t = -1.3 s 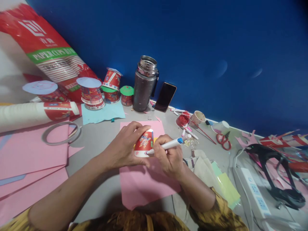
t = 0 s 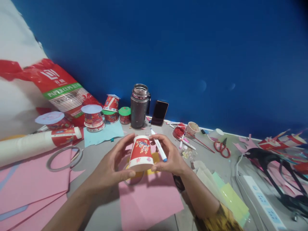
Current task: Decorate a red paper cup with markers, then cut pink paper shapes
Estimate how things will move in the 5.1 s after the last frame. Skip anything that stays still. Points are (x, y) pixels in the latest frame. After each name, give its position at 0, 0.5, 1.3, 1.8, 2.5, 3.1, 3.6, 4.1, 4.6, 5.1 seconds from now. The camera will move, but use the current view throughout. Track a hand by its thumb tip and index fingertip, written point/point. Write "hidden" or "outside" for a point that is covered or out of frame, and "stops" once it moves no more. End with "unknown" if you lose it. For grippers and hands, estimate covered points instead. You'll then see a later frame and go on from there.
red paper cup: (141, 153) (135, 149) (135, 152) stops
white marker with blue end: (159, 146) (166, 152) (163, 161) (162, 161) (161, 162) (161, 163) (160, 163) (160, 163) (161, 162) (163, 160)
left hand: (136, 170)/(134, 135) (132, 158)/(131, 137) (130, 162)/(132, 138) (131, 162)/(132, 138) (131, 162)/(132, 139) (131, 161)/(131, 139) (133, 162)/(133, 140) (134, 164)/(134, 141) stops
right hand: (149, 173)/(150, 139) (157, 153)/(151, 151) (152, 160)/(150, 163) (151, 160)/(149, 164) (152, 161)/(150, 165) (151, 161)/(149, 166) (150, 162)/(148, 166) (150, 161)/(148, 166) (151, 160)/(149, 165) (154, 158)/(152, 164)

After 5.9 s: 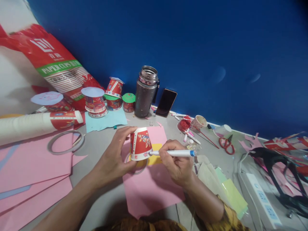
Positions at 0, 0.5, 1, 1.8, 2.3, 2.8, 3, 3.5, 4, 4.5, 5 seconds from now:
left hand: (136, 154)/(138, 130) (139, 153)/(139, 129) (137, 154)/(139, 130) (140, 154)/(139, 130) (140, 154)/(140, 130) (141, 155)/(141, 131) (140, 155)/(141, 131) (140, 155)/(141, 132) (136, 153)/(139, 129) (134, 152)/(136, 128) (143, 154)/(139, 130)
right hand: (162, 150)/(159, 156) (161, 152)/(159, 158) (161, 151)/(160, 158) (162, 150)/(159, 157) (162, 151)/(159, 157) (159, 152)/(156, 159) (159, 151)/(156, 158) (158, 152)/(156, 158) (165, 148)/(162, 154) (164, 147)/(161, 149) (157, 153)/(155, 159)

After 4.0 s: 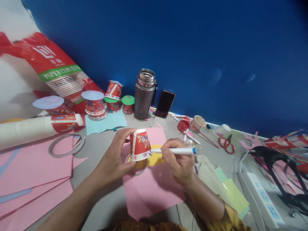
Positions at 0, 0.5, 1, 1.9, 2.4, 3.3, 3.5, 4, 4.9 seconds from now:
white marker with blue end: (174, 151) (173, 151) (167, 155) (160, 158) (159, 158) (161, 156) stops
left hand: (136, 154)/(138, 130) (134, 153)/(135, 129) (143, 154)/(138, 131) (142, 157)/(139, 133) stops
right hand: (164, 148)/(161, 154) (162, 147)/(159, 148) (156, 153)/(153, 158) (150, 157)/(149, 162) (149, 157)/(147, 162) (152, 155)/(150, 160) (151, 155)/(150, 160) (152, 156)/(151, 162) (153, 153)/(153, 159)

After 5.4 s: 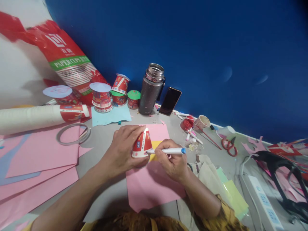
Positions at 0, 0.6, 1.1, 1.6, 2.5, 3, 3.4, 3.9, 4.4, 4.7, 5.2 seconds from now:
white marker with blue end: (167, 151) (166, 151) (164, 153) (163, 154) (163, 155) (163, 154) (164, 152) (168, 150) (167, 151) (167, 151) (175, 144)
right hand: (158, 148)/(156, 154) (157, 149)/(155, 154) (154, 150)/(153, 156) (152, 153)/(152, 159) (152, 153)/(151, 159) (153, 152)/(153, 159) (155, 151)/(154, 157) (159, 148)/(160, 153) (157, 150)/(157, 156) (157, 150)/(157, 156) (166, 143)/(160, 140)

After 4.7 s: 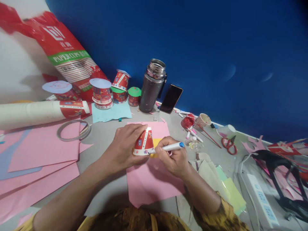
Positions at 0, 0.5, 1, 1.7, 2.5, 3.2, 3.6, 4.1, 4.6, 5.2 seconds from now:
white marker with blue end: (167, 148) (175, 142) (158, 137) (159, 136) (186, 146) (181, 147) (179, 147) (177, 146) stops
left hand: (147, 152)/(148, 127) (147, 149)/(145, 125) (151, 159)/(150, 127) (142, 160)/(136, 127) (145, 148)/(143, 121) (142, 150)/(149, 125) (142, 151)/(151, 126) (141, 152)/(151, 127) (141, 154)/(151, 127) (142, 155)/(152, 129)
right hand: (157, 147)/(158, 153) (167, 141)/(161, 137) (145, 168)/(149, 127) (148, 170)/(150, 126) (172, 148)/(168, 143) (169, 146)/(166, 149) (168, 146)/(165, 150) (167, 145)/(164, 149) stops

